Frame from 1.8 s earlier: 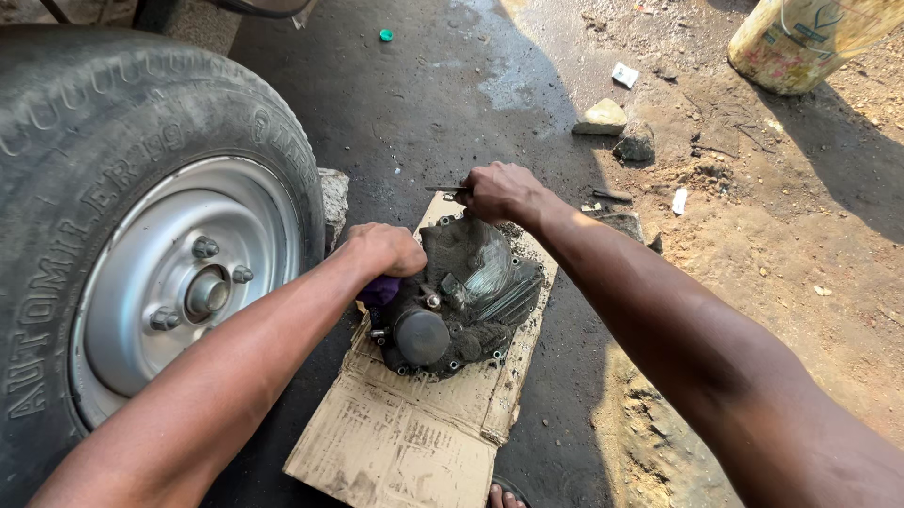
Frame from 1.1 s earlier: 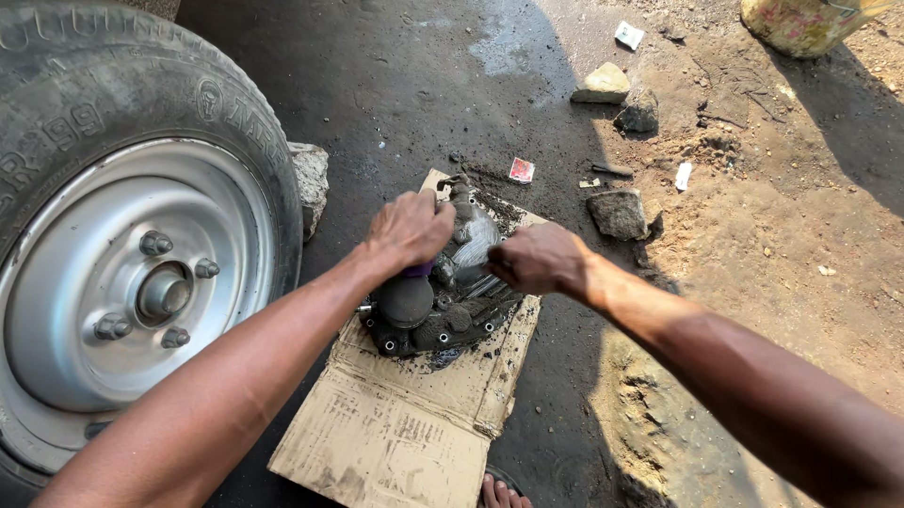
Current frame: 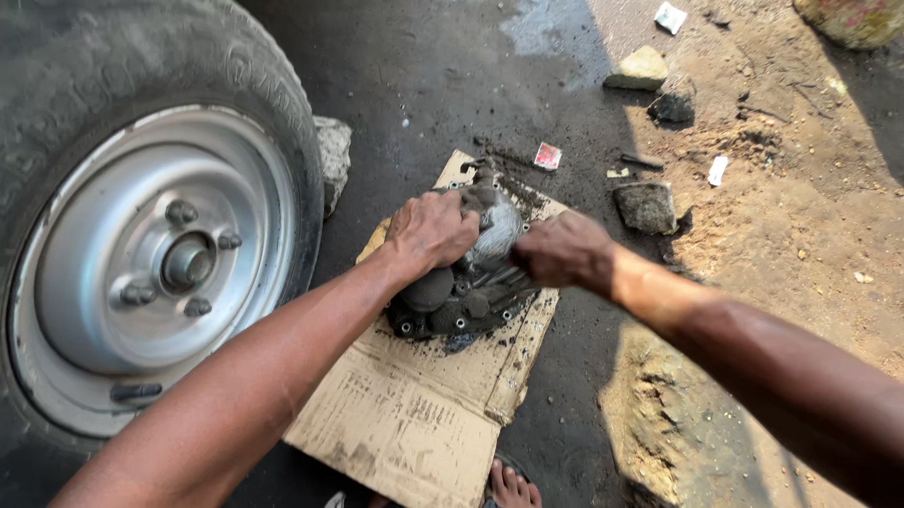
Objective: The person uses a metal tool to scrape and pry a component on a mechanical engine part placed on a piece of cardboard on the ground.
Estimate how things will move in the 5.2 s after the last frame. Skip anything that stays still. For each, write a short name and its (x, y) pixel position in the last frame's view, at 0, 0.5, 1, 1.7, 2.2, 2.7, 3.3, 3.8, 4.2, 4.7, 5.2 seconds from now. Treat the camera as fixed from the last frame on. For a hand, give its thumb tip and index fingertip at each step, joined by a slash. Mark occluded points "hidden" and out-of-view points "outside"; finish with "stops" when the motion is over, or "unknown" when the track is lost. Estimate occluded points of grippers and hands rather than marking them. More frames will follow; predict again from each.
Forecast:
thin metal scraper: (508, 255) (495, 268) (494, 267) (502, 269) (487, 272) (501, 264) stops
right hand: (515, 253)/(547, 266) (523, 251)/(538, 262) (520, 257)/(540, 268) (523, 256)/(535, 262) (511, 258)/(534, 271) (527, 245)/(543, 263) (516, 252)/(549, 266) (500, 261)/(542, 273) (515, 262)/(544, 283) (502, 263)/(543, 281) (497, 261)/(541, 278)

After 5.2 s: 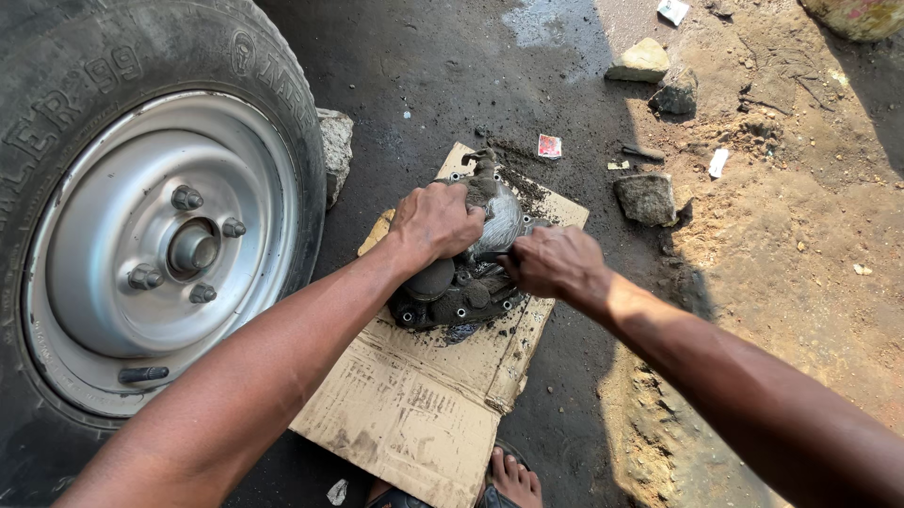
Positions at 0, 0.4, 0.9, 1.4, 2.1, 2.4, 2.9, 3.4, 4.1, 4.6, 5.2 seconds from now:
thin metal scraper: (499, 254) (508, 252) (527, 233) (508, 247) (516, 244) (508, 246) (520, 240) (515, 237) (517, 215) (505, 204) (502, 217)
left hand: (470, 209)/(453, 210) (468, 209)/(451, 215) (470, 208)/(453, 214) (467, 211)/(452, 215) (467, 212)/(452, 216) (467, 215)/(450, 219) (474, 214)/(455, 213) (472, 213)/(454, 217) (464, 208)/(452, 209) (460, 209)/(444, 225) (455, 212)/(445, 228)
right hand: (498, 254)/(542, 272) (508, 247)/(548, 263) (524, 241)/(564, 257) (517, 246)/(555, 254) (513, 249)/(561, 258) (507, 249)/(550, 257) (523, 241)/(561, 257) (508, 246)/(554, 255) (526, 217)/(546, 237) (526, 223)/(514, 220) (517, 232)/(514, 244)

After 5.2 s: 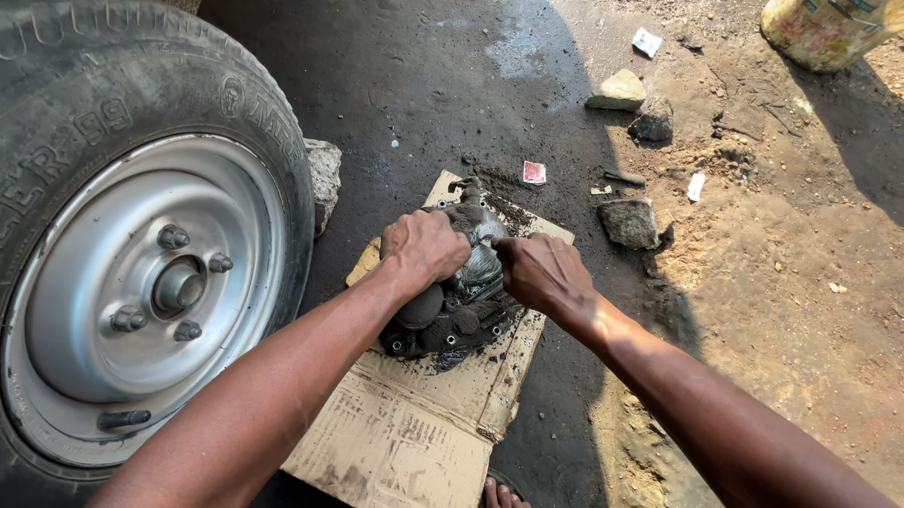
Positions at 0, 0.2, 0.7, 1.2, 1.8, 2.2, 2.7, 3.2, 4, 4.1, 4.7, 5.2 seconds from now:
thin metal scraper: (489, 243) (482, 255) (484, 252) (489, 254) (485, 254) (477, 250) (475, 242) (460, 248) (462, 250) (467, 258) (464, 252) (461, 254)
left hand: (443, 239)/(433, 255) (444, 238)/(433, 253) (444, 239)/(431, 257) (446, 242)/(435, 258) (447, 240)/(434, 252) (446, 241)/(433, 254) (449, 230)/(434, 250) (436, 222)/(430, 239) (421, 238)/(411, 245) (422, 234)/(411, 238) (423, 239)/(410, 253) (422, 237)/(409, 252)
right hand: (504, 257)/(501, 269) (500, 259)/(490, 253) (499, 260)/(491, 257) (502, 251)/(493, 250) (502, 254)/(492, 247) (496, 267)/(489, 260) (497, 248)/(491, 255) (484, 261)/(469, 257) (494, 266)/(467, 250) (490, 270)/(464, 251) (486, 259)/(466, 243) (482, 266)/(462, 250)

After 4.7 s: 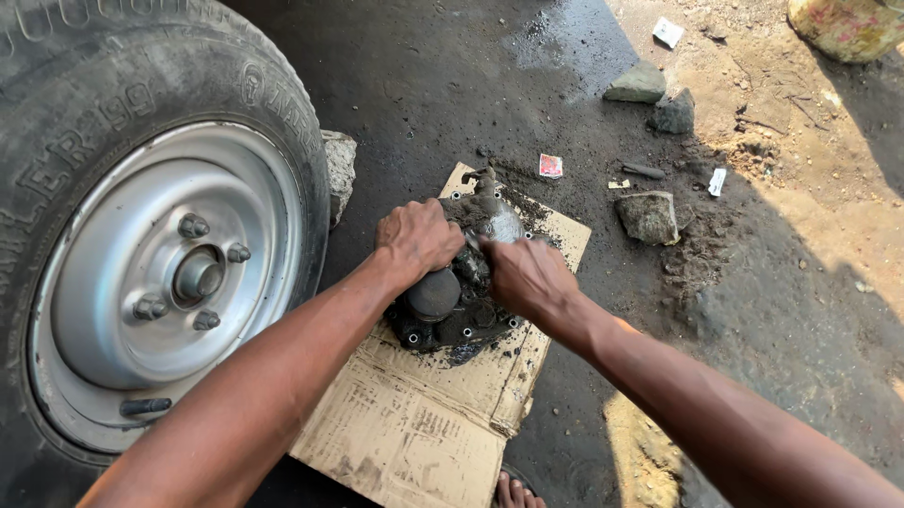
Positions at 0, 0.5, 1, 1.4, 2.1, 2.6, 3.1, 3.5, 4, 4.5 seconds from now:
thin metal scraper: (482, 244) (478, 246) (472, 242) (474, 253) (484, 234) (475, 229) (479, 208) (466, 215) stops
left hand: (440, 231)/(426, 244) (438, 228)/(425, 243) (438, 233)/(426, 243) (422, 198)/(413, 212) (424, 197)/(414, 204) (419, 185)/(404, 191) (419, 206)/(405, 182) (421, 181)/(403, 178) (417, 194)/(400, 177) (422, 200)/(404, 173)
right hand: (505, 252)/(483, 235) (499, 259)/(479, 243) (502, 257)/(480, 234) (491, 262)/(481, 258) (501, 229)/(501, 237) (497, 233)/(491, 235) (503, 211)/(506, 233) (476, 217)/(466, 213) (476, 194)/(481, 203) (471, 215)/(477, 223)

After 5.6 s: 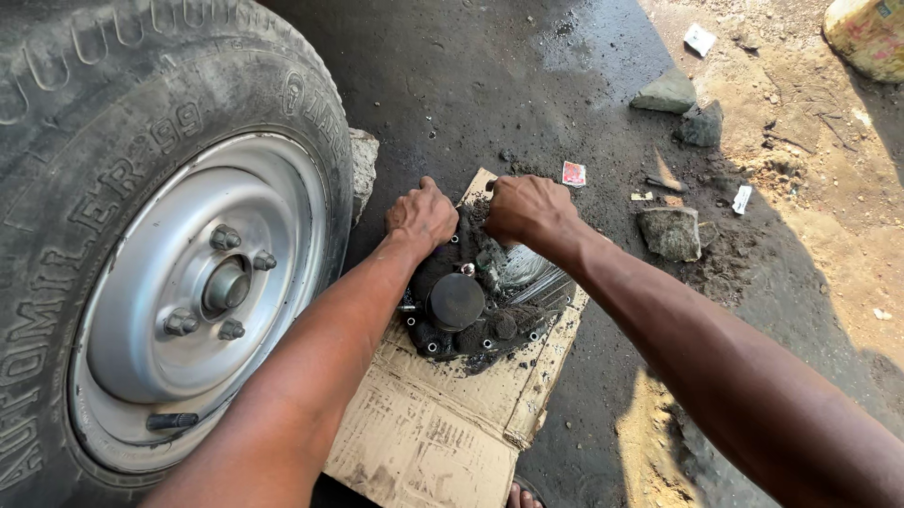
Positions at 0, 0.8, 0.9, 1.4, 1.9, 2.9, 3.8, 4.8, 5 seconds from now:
right hand: (516, 217)/(523, 220) (507, 213)/(515, 220) (496, 202)/(504, 213) (508, 208)/(512, 219) (526, 220)/(528, 233) (508, 211)/(516, 223) (492, 231)/(487, 230) (505, 228)/(494, 220) (505, 225)/(493, 220)

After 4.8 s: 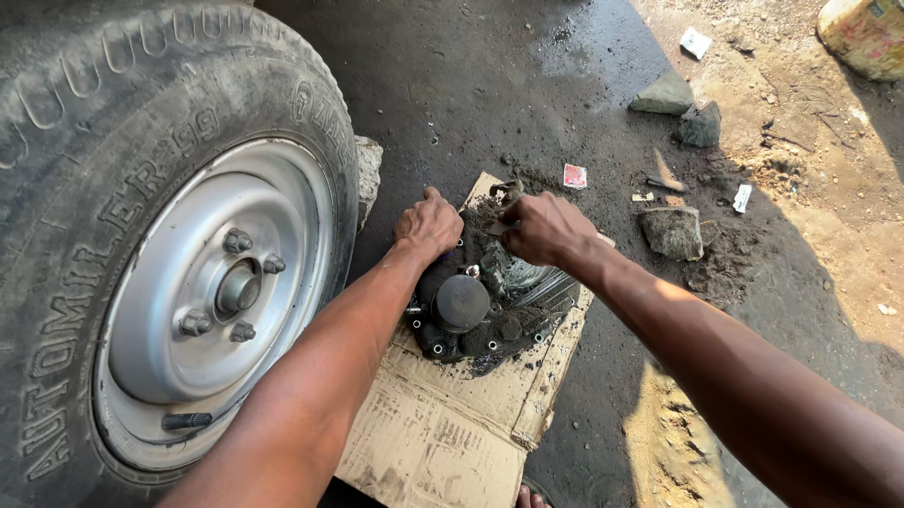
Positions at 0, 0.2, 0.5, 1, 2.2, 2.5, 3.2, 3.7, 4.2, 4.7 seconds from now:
thin metal scraper: (496, 230) (489, 229) (489, 231) (490, 232) (507, 245) (500, 243) (498, 237) (508, 253) (516, 238) (515, 231)
left hand: (440, 215)/(430, 207) (441, 214)/(428, 202) (443, 217)/(427, 198) (447, 213)/(432, 189) (443, 215)/(429, 191) (441, 215)/(427, 190) (440, 217)/(428, 196) (436, 210)/(426, 196) (437, 212)/(431, 205) (440, 214)/(425, 188)
right hand: (508, 231)/(497, 223) (508, 228)/(496, 223) (512, 231)/(524, 239) (505, 236)/(504, 250) (529, 242)/(523, 248) (510, 237)/(520, 253) (527, 242)/(529, 251) (528, 249)/(521, 254) (536, 233)/(532, 234) (535, 246)/(530, 251)

